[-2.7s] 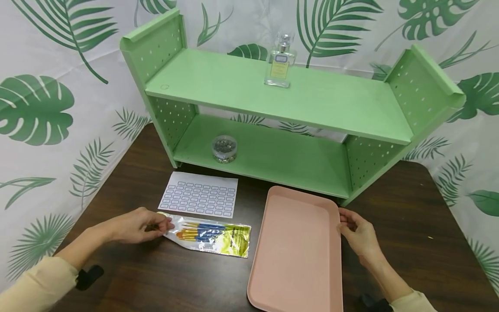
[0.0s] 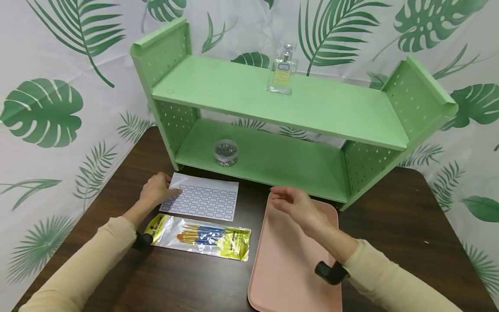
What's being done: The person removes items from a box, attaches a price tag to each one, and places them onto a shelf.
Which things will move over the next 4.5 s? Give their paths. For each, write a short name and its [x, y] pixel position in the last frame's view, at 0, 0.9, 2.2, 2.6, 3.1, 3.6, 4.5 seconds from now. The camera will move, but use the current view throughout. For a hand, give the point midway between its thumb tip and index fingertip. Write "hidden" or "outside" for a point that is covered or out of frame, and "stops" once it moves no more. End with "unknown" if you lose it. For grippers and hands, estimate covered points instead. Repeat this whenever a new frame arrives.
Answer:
white sheet of price labels: [200, 197] [200, 197] [207, 195] [212, 192] [213, 190] [218, 196] [221, 204]
small blue-bordered price sticker: hidden hidden [186, 182] [189, 180] [192, 178] [199, 181] [203, 181]
left hand: [177, 187] [176, 186] [177, 183] [180, 182] [185, 182] [191, 183] [197, 182]
right hand: [276, 197] [240, 190] [244, 187] [251, 186] [258, 171] [212, 177] [208, 180]

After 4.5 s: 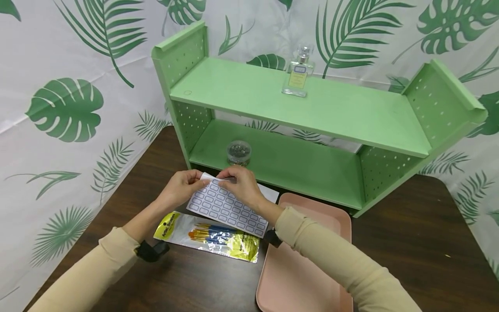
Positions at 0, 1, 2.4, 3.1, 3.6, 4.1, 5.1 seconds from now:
white sheet of price labels: [233, 205] [233, 210] [212, 195] stops
small blue-bordered price sticker: [216, 182] [215, 183] [250, 202] [253, 208] [253, 214] [254, 219] [248, 212]
left hand: [209, 182] [211, 184] [188, 182] [183, 180] [230, 199] [250, 215] [245, 211]
right hand: [220, 181] [219, 182] [252, 197] [256, 204] [255, 209] stops

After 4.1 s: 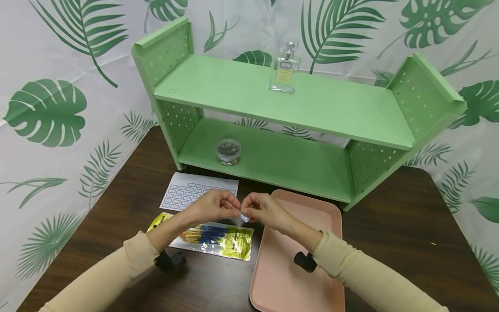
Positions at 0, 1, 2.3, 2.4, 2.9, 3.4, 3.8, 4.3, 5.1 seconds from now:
small blue-bordered price sticker: [244, 217] [238, 209] [223, 228] stops
left hand: [240, 212] [236, 209] [219, 230] stops
right hand: [245, 212] [245, 210] [231, 231] stops

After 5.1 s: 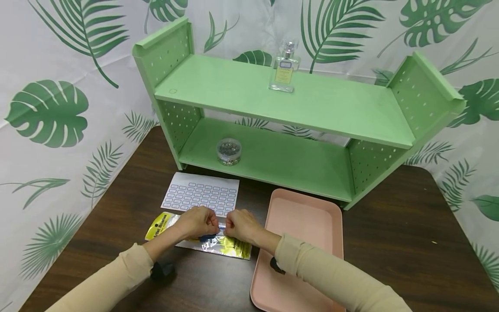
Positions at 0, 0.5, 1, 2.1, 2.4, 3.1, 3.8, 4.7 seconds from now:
pack of paintbrushes: [199, 237] [199, 237] [199, 235] [202, 237] [203, 233] [260, 184] [289, 171] [290, 169]
small blue-bordered price sticker: [221, 225] [221, 225] [221, 225] [223, 229] [225, 224] [280, 178] [308, 166] [309, 165]
left hand: [218, 230] [210, 217] [170, 150] [172, 133] stops
right hand: [230, 232] [229, 231] [229, 229] [229, 232] [231, 227] [284, 182] [311, 168] [311, 164]

